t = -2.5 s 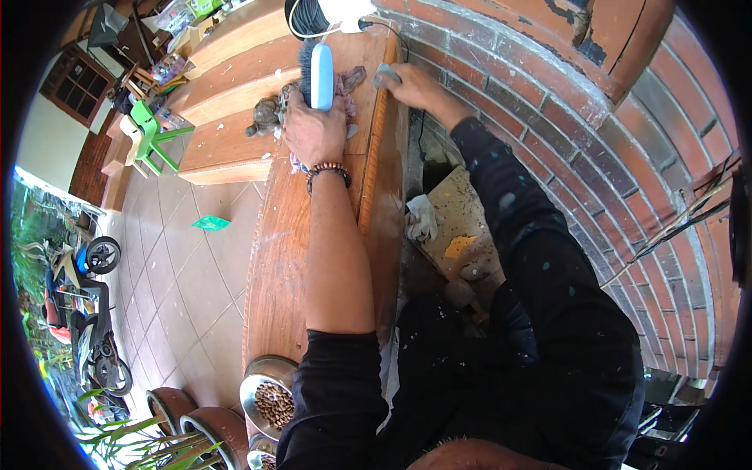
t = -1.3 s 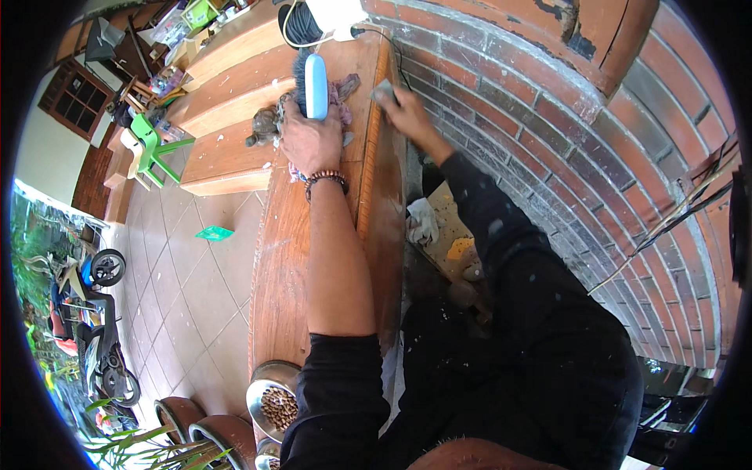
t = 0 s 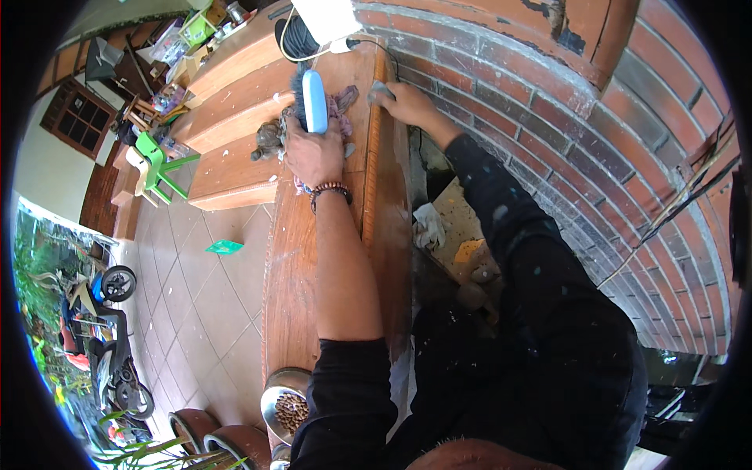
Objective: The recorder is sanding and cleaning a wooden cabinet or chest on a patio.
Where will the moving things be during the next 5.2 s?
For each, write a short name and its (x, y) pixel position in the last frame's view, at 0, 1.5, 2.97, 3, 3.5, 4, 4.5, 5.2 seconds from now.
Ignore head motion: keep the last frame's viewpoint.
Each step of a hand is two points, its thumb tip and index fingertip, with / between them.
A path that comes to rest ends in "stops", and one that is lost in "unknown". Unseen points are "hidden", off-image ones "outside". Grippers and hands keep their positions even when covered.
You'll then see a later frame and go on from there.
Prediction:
light blue scrub brush: (313, 101) (309, 103) (282, 135) (282, 135) (280, 144) (284, 136) (291, 136) (288, 150)
metal scraper with blue handle: (380, 93) (389, 104) (373, 125) (375, 122) (366, 158) (362, 179) (365, 200) (372, 225)
purple rag: (340, 109) (338, 112) (321, 138) (321, 137) (317, 140) (321, 134) (326, 135) (328, 151)
left hand: (334, 124)/(305, 125) (333, 124)/(298, 122) (312, 147)/(288, 154) (310, 150)/(286, 157) (309, 160)/(271, 158) (313, 156)/(276, 154) (320, 155)/(285, 153) (319, 172)/(295, 167)
right hand: (373, 96)/(384, 94) (385, 104)/(390, 101) (371, 127)/(379, 120) (370, 126)/(378, 119) (364, 168)/(371, 157) (358, 192)/(368, 176) (361, 214)/(367, 199) (364, 240)/(379, 224)

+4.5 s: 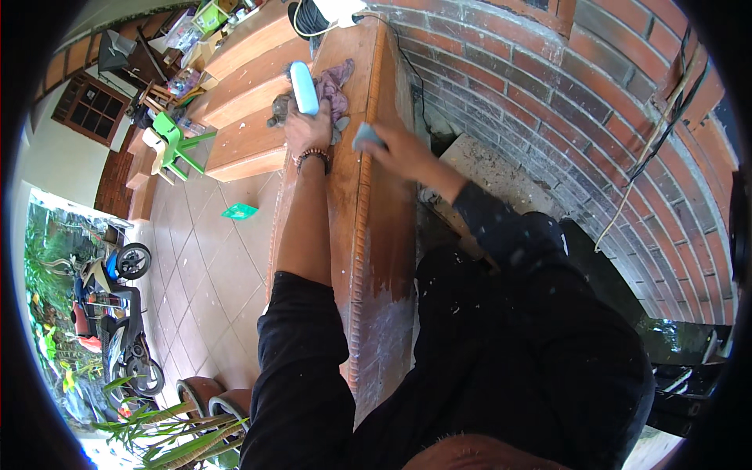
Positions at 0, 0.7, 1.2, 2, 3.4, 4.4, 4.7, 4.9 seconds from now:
light blue scrub brush: (303, 88) (301, 99) (293, 109) (302, 111) (303, 112) (299, 119) (307, 128) (306, 134)
metal scraper with blue handle: (367, 136) (372, 154) (371, 177) (358, 235) (361, 253) (366, 102) (391, 50) (382, 38)
purple rag: (334, 87) (336, 102) (332, 106) stops
left hand: (328, 102)/(298, 104) (327, 116)/(307, 115) (322, 127)/(304, 128) (328, 127)/(303, 125) (328, 128)/(296, 123) (325, 134)/(298, 126) (330, 144)/(303, 130) (329, 147)/(302, 131)
right hand: (362, 146)/(369, 137) (364, 165)/(379, 155) (365, 185)/(378, 173) (355, 247)/(363, 228) (365, 264)/(379, 255) (365, 107)/(375, 104) (387, 51)/(393, 46) (381, 38)/(387, 32)

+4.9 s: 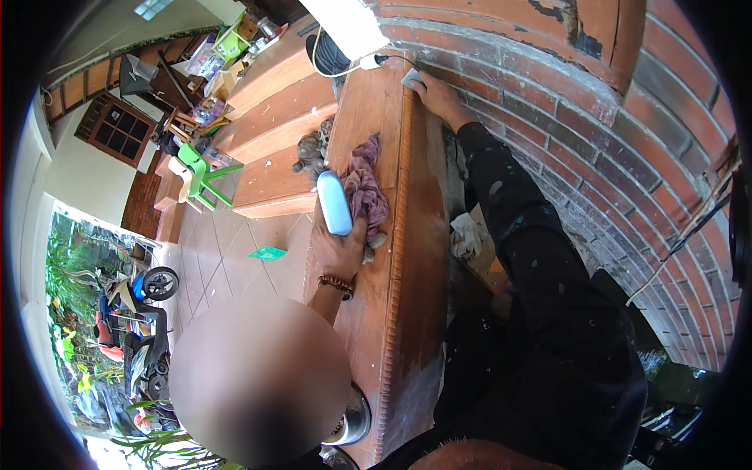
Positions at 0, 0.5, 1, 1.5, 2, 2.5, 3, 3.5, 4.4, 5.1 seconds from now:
light blue scrub brush: (334, 203) (324, 190) (253, 183) (322, 165) (192, 167) (283, 174) (373, 156) (340, 170) (322, 151) (340, 155)
metal scraper with blue handle: (412, 80) (437, 202) (404, 197) (457, 147) (430, 139) (400, 131) (368, 123) (331, 139) hidden hidden
purple rag: (365, 184) (363, 185) (366, 220) (366, 220) (294, 196) (335, 195) (385, 178) (356, 185) (348, 206) (351, 188)
grey rag: (374, 243) (374, 243) (374, 243) (374, 243) (348, 264) (358, 183) (427, 78) (372, 116) (356, 279) (356, 279)
left hand: (360, 220)/(330, 198) (352, 208)/(326, 199) (291, 175)/(299, 167) (346, 192)/(313, 177) (241, 155)/(236, 162) (312, 184)/(304, 184) (380, 175)/(351, 159) (350, 186)/(323, 178) (339, 172)/(312, 170) (352, 178)/(322, 177)
right hand: (411, 81)/(418, 72) (434, 209)/(433, 202) (404, 191)/(406, 186) (454, 164)/(459, 166) (365, 246)/(358, 231) (371, 185)/(358, 154) (423, 87)/(433, 78) (382, 123)/(388, 93) (345, 227)/(351, 204) (352, 190)/(366, 182)

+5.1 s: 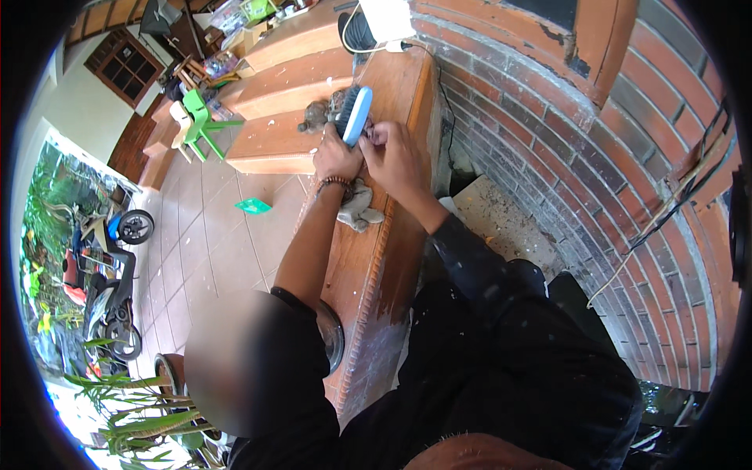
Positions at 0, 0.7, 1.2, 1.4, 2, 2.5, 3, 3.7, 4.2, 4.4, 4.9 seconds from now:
light blue scrub brush: (355, 115) (367, 129) (384, 121) (373, 118) stops
metal scraper with blue handle: hidden (364, 102) (434, 71) (427, 86) (423, 86) (416, 76) (414, 83) (416, 85) (413, 89) (412, 90) (412, 84)
purple rag: (369, 133) (379, 144) (389, 135) stops
left hand: (361, 136)/(334, 131) (366, 145)/(344, 112) (379, 142)/(359, 117) (373, 140)/(353, 123) (372, 137)/(350, 124) (371, 140)/(350, 127) (371, 138)/(348, 126) (374, 139)/(351, 124) (373, 140)/(351, 126) (372, 142)/(351, 130) (371, 140)/(349, 124)
right hand: (365, 139)/(377, 137) (375, 115)/(369, 126) (433, 65)/(435, 65) (425, 83)/(427, 77) (418, 85)/(424, 80) (421, 81)/(422, 84) (416, 84)/(403, 80) (416, 83)/(402, 82) (416, 91)/(401, 89) (415, 92)/(401, 89) (413, 85)/(401, 84)

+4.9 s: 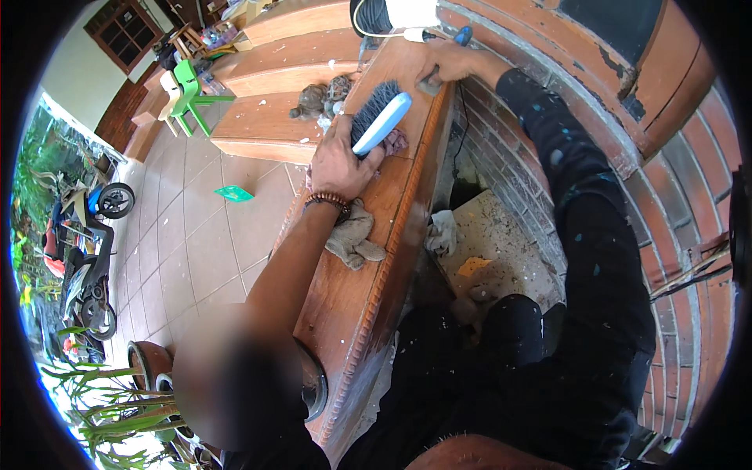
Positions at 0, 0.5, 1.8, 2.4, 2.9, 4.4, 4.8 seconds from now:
metal scraper with blue handle: (431, 82) (448, 77) (427, 78) (453, 91) (443, 95) (439, 132) (450, 123)
right hand: (433, 83)/(419, 80) (448, 80)/(432, 76) (434, 86)/(429, 72) (448, 87)/(463, 94) (440, 97)/(458, 110) (440, 139)/(449, 146) (447, 128)/(452, 134)

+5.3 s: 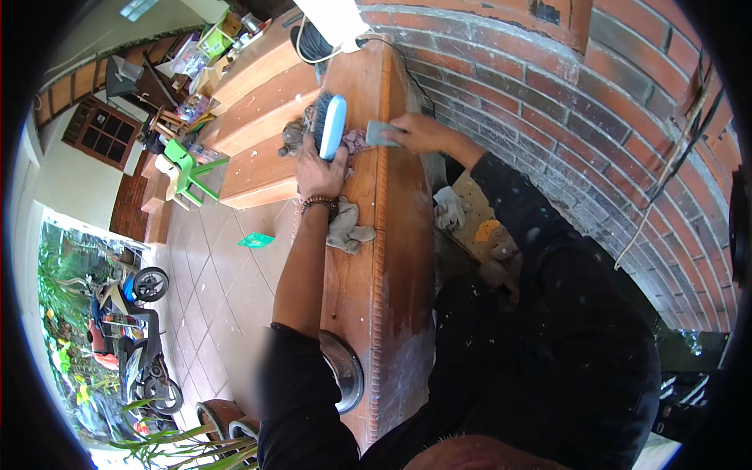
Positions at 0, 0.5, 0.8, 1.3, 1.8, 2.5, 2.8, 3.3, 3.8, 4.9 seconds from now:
light blue scrub brush: (330, 127) (320, 131) (331, 129) (320, 130) (317, 128) (317, 130) (319, 126) (326, 116) (328, 115) (299, 118)
metal scraper with blue handle: (383, 134) (377, 118) (397, 98) (401, 119) (401, 184) (399, 152) (408, 149) (406, 145) (409, 139) (404, 193)
purple rag: (353, 142) (345, 145) (354, 143) (347, 145) (345, 142) (345, 143) (347, 139) (348, 139) (349, 137) (333, 152)
left hand: (340, 146)/(316, 139) (331, 150)/(309, 144) (340, 148)/(314, 135) (333, 150)/(315, 146) (333, 148)/(312, 138) (331, 147)/(312, 142) (334, 145)/(317, 142) (342, 136)/(311, 127) (344, 135)/(317, 131) (324, 124)/(309, 135)
right hand: (384, 137)/(394, 141) (378, 123)/(385, 124) (402, 101)/(406, 105) (397, 122)/(399, 129) (397, 161)/(396, 178) (399, 154)/(397, 149) (403, 144)/(397, 148) (403, 140)/(399, 151) (405, 136)/(401, 149) (410, 212)/(412, 177)

